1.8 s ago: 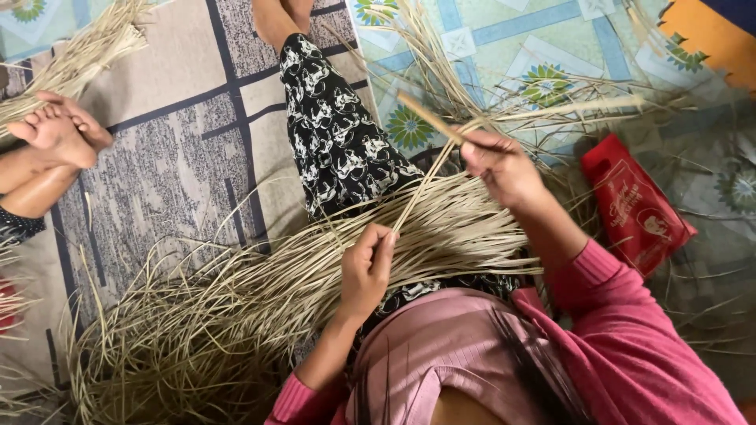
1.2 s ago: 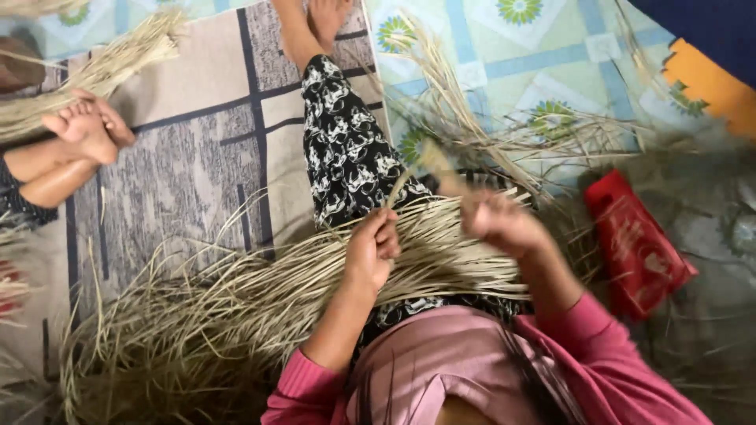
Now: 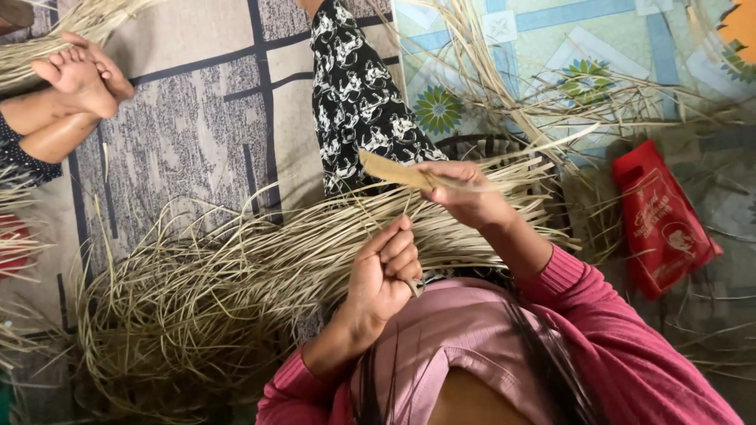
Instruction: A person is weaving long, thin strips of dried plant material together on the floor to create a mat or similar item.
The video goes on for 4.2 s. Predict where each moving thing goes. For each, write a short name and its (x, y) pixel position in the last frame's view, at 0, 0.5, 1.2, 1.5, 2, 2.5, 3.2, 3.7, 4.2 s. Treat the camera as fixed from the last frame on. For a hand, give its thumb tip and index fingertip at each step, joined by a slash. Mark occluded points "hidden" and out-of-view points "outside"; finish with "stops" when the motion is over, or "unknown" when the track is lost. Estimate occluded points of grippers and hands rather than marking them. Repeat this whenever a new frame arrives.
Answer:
flat bamboo scraper: (399, 174) (437, 107) (450, 92) (405, 141) (527, 66) (387, 162) (537, 42) (559, 41) (438, 156)
single dried plant strip: (413, 201) (421, 175) (395, 135) (409, 157) (443, 166) (414, 145) (451, 164) (423, 146) (372, 153)
left hand: (398, 222)/(399, 225) (379, 232)/(386, 234) (309, 212)/(302, 194) (407, 183)/(408, 165) (410, 194)/(415, 188) (409, 183)/(413, 180) (364, 240)/(364, 219) (265, 242)/(264, 245) (359, 189)/(358, 179)
right hand: (435, 194)/(419, 168) (467, 139)/(464, 113) (477, 136)/(469, 107) (440, 179)/(433, 150) (525, 123)/(505, 95) (420, 190)/(406, 163) (549, 86)/(553, 67) (564, 76)/(572, 56) (465, 189)/(431, 158)

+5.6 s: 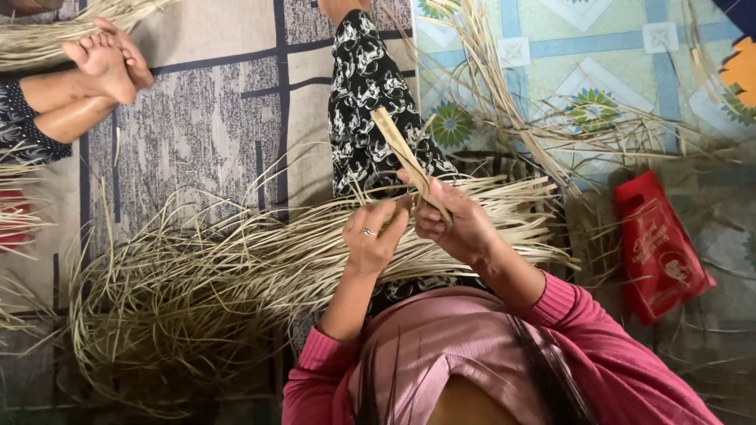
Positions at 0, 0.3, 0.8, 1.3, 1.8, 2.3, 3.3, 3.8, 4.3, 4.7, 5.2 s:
flat bamboo scraper: (408, 159) (457, 128) (397, 178) (396, 199) (380, 194) (458, 112) (380, 181) (442, 115) (390, 159) (413, 139) (379, 181)
single dried plant strip: (376, 184) (286, 176) (365, 182) (385, 179) (355, 169) (417, 195) (376, 173) (421, 216) (366, 181) (389, 190) (380, 171)
left hand: (406, 202)/(404, 208) (288, 199)/(299, 200) (393, 200)/(402, 198) (400, 207)/(412, 211) (396, 209)/(396, 212) (378, 249)/(378, 247) (395, 204)/(400, 214) (392, 268)/(398, 262) (378, 190)/(390, 183) (412, 218)/(411, 221) (399, 205)/(395, 204)
right hand: (433, 179)/(403, 172) (469, 154)/(440, 140) (433, 199)/(405, 184) (435, 212)/(405, 191) (403, 220)/(393, 192) (461, 143)/(465, 121) (405, 207)/(397, 189) (459, 145)/(458, 128) (424, 187)/(413, 174) (434, 173)/(434, 153) (415, 207)/(407, 176)

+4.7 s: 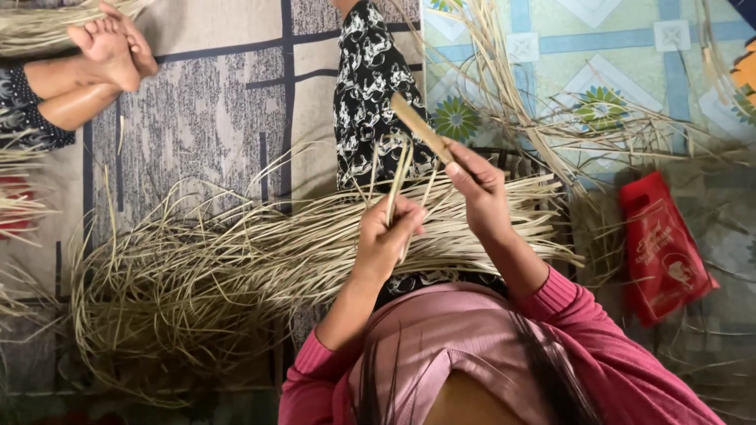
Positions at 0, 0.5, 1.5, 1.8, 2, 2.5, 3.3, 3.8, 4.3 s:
flat bamboo scraper: (425, 132) (391, 173) (391, 192) (379, 191) (375, 187) (434, 127) (381, 175) (397, 160) (423, 134)
single dried plant strip: (399, 183) (392, 163) (371, 152) (420, 161) (428, 179) (411, 211) (390, 185) (412, 212) (527, 200)
left hand: (422, 212)/(420, 215) (409, 198)/(405, 197) (360, 188)/(353, 178) (397, 204)/(384, 193) (393, 210)/(388, 200) (383, 243)/(377, 239) (396, 198)/(397, 190) (412, 227)/(414, 236) (336, 227)/(340, 231)
right hand: (446, 167)/(446, 147) (426, 200)/(418, 169) (427, 215)/(409, 188) (416, 219)/(399, 198) (403, 216)/(394, 207) (456, 163)/(451, 153) (421, 195)/(406, 180) (431, 186)/(419, 167) (445, 166)/(437, 150)

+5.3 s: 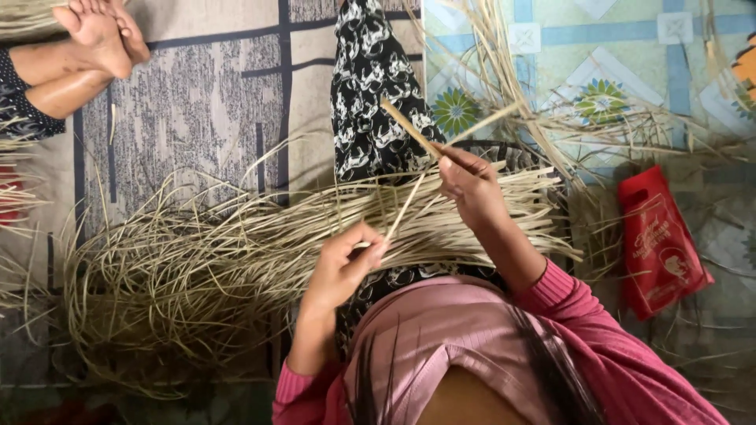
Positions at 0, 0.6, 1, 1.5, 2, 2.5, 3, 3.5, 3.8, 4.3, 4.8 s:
flat bamboo scraper: (416, 132) (376, 164) (381, 161) (382, 165) (394, 149) (417, 124) (408, 156) (382, 185) (490, 131) (361, 184) (370, 173)
single dried plant strip: (409, 201) (427, 168) (428, 167) (409, 205) (406, 217) (405, 212) (383, 195) (390, 236) (341, 188) (312, 193) (319, 161)
left hand: (386, 243)/(390, 246) (404, 198)/(404, 205) (406, 189)/(405, 187) (409, 222)/(407, 223) (396, 260)/(395, 258) (384, 255)/(383, 257) (376, 208)/(380, 206) (390, 212)/(393, 221) (283, 213)/(289, 209) (230, 193)/(218, 177) (288, 207)/(292, 189)
right hand: (443, 158)/(433, 145) (412, 187)/(396, 178) (420, 184)/(409, 173) (414, 187)/(402, 172) (422, 174)/(415, 161) (441, 152)/(435, 136) (444, 192)/(426, 178) (419, 208)/(404, 189) (489, 131)/(482, 109) (399, 215)/(379, 199) (399, 196)/(372, 183)

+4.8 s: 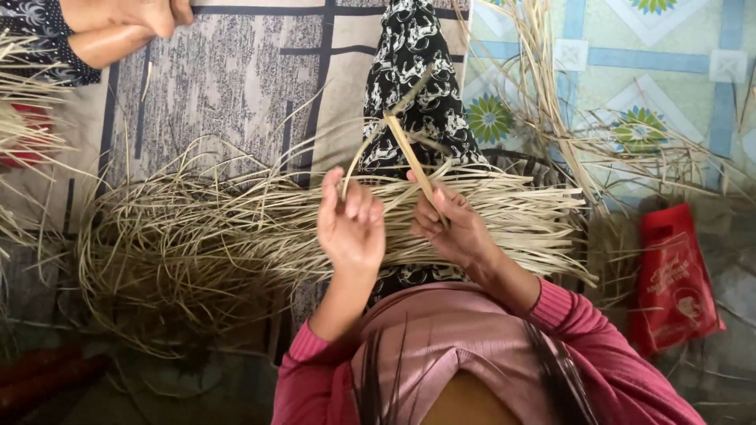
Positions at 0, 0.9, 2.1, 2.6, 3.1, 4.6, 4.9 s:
flat bamboo scraper: (413, 165) (466, 117) (424, 154) (515, 118) (493, 130) (553, 128) (563, 146)
single dried plant strip: (366, 144) (399, 187) (415, 199) (452, 180) (443, 176) (460, 195) (458, 197)
left hand: (327, 186)/(335, 168) (141, 241)/(134, 235) (436, 211)/(430, 191) (403, 215)/(414, 208) (389, 194)/(403, 181) (402, 225)/(407, 234) (417, 221)/(420, 223)
right hand: (439, 193)/(412, 176) (477, 167)/(472, 150) (455, 194)/(444, 168) (531, 152)/(513, 153) (499, 162)/(475, 143) (568, 163)/(552, 169) (545, 175)/(555, 178)

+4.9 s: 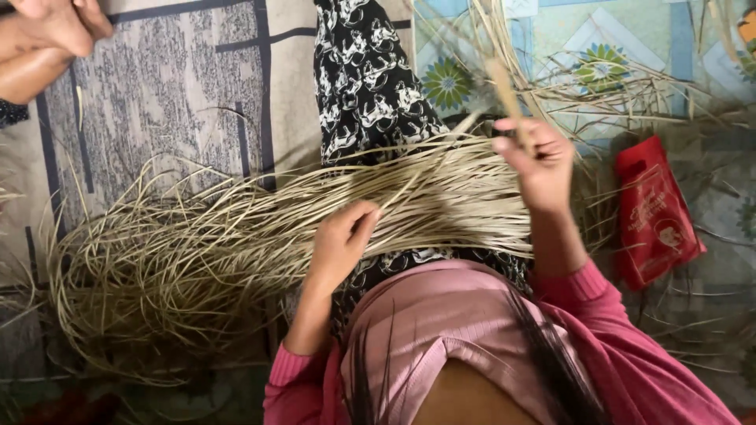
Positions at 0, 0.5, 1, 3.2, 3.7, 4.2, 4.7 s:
flat bamboo scraper: (510, 106) (428, 154) (432, 186) (466, 195) (532, 48) (523, 30) (562, 18)
large bundle of dried plant strips: (295, 227) (295, 227) (311, 228) (305, 226) (314, 224) (307, 218) (317, 224)
left hand: (377, 213)/(381, 215) (402, 207)/(399, 199) (397, 224)/(396, 214) (181, 208)/(130, 170) (436, 214)/(434, 165) (440, 209)/(433, 161) (437, 205)/(428, 161)
right hand: (497, 141)/(508, 142) (464, 167)/(449, 149) (474, 188)/(473, 184) (496, 209)/(498, 189) (532, 88)/(534, 92) (534, 56)/(539, 52) (565, 46)/(567, 49)

